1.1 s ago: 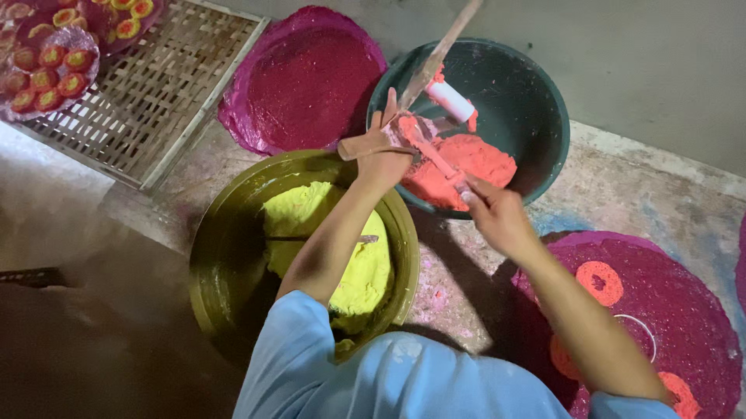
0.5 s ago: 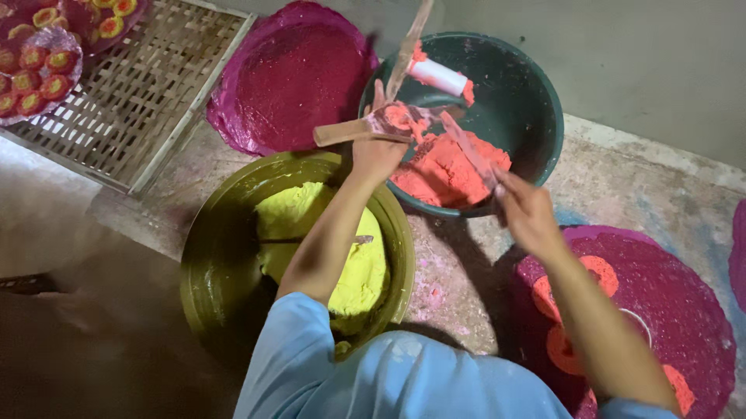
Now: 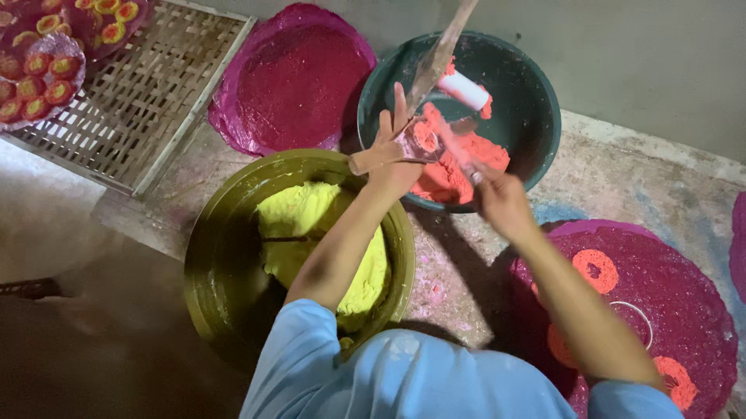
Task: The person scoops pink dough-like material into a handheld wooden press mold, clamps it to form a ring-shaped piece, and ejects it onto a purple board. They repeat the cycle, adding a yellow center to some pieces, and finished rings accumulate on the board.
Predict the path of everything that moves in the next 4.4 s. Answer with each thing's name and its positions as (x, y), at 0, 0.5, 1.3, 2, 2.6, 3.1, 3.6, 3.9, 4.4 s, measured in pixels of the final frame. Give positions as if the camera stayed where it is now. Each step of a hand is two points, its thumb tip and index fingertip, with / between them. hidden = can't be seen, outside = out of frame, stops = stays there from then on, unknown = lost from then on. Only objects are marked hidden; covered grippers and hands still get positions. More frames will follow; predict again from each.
wooden press mold with brass barrel: (417, 130) (392, 138) (411, 153) (434, 181) (523, 392) (738, 398) outside (694, 393) (646, 338)
flat wooden spatula: (457, 151) (512, 132) (447, 175) (448, 184) (448, 190) stops
thin white guide ring: (625, 327) (625, 327) (625, 327) (625, 327) (625, 327) (625, 327) (612, 336) stops
left hand: (428, 142)/(423, 113) (402, 165)/(411, 149) (406, 160)/(402, 121) (422, 217)/(435, 207) outside/(548, 380) (599, 339)/(647, 303) (600, 340)/(629, 313) (609, 260)/(687, 280) (573, 233)/(587, 248)
right hand: (475, 177)/(465, 162) (543, 172)/(535, 142) (470, 183)/(462, 173) (532, 159)/(547, 95) outside outside outside outside (682, 371)/outside

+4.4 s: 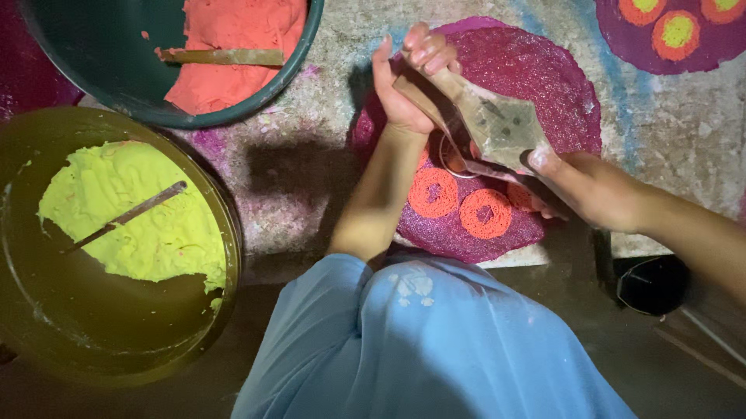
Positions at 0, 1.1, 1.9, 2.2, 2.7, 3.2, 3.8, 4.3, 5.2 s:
wooden press mold with brass barrel: (495, 134) (584, 131) (725, 203) (638, 168) (544, 113) (560, 101) (641, 102) (729, 200) (347, 362)
thin white guide ring: (466, 152) (466, 152) (522, 130) (523, 137) (523, 137) (523, 137) (523, 137) (522, 104) (460, 119)
left hand: (387, 41)/(407, 53) (483, 87)/(495, 62) (516, 158)/(537, 86) (552, 85)/(566, 67) (444, 8)/(473, 39) outside/(496, 30) (545, 44)/(558, 51) (503, 139)/(528, 58) (335, 352)/(356, 314)
right hand: (534, 152)/(540, 202) (635, 167)/(618, 203) outside/(669, 232) (674, 219)/(608, 221) (584, 134)/(588, 183) (597, 129)/(596, 138) (697, 145)/(680, 176) (731, 255)/(645, 245) (408, 352)/(419, 302)

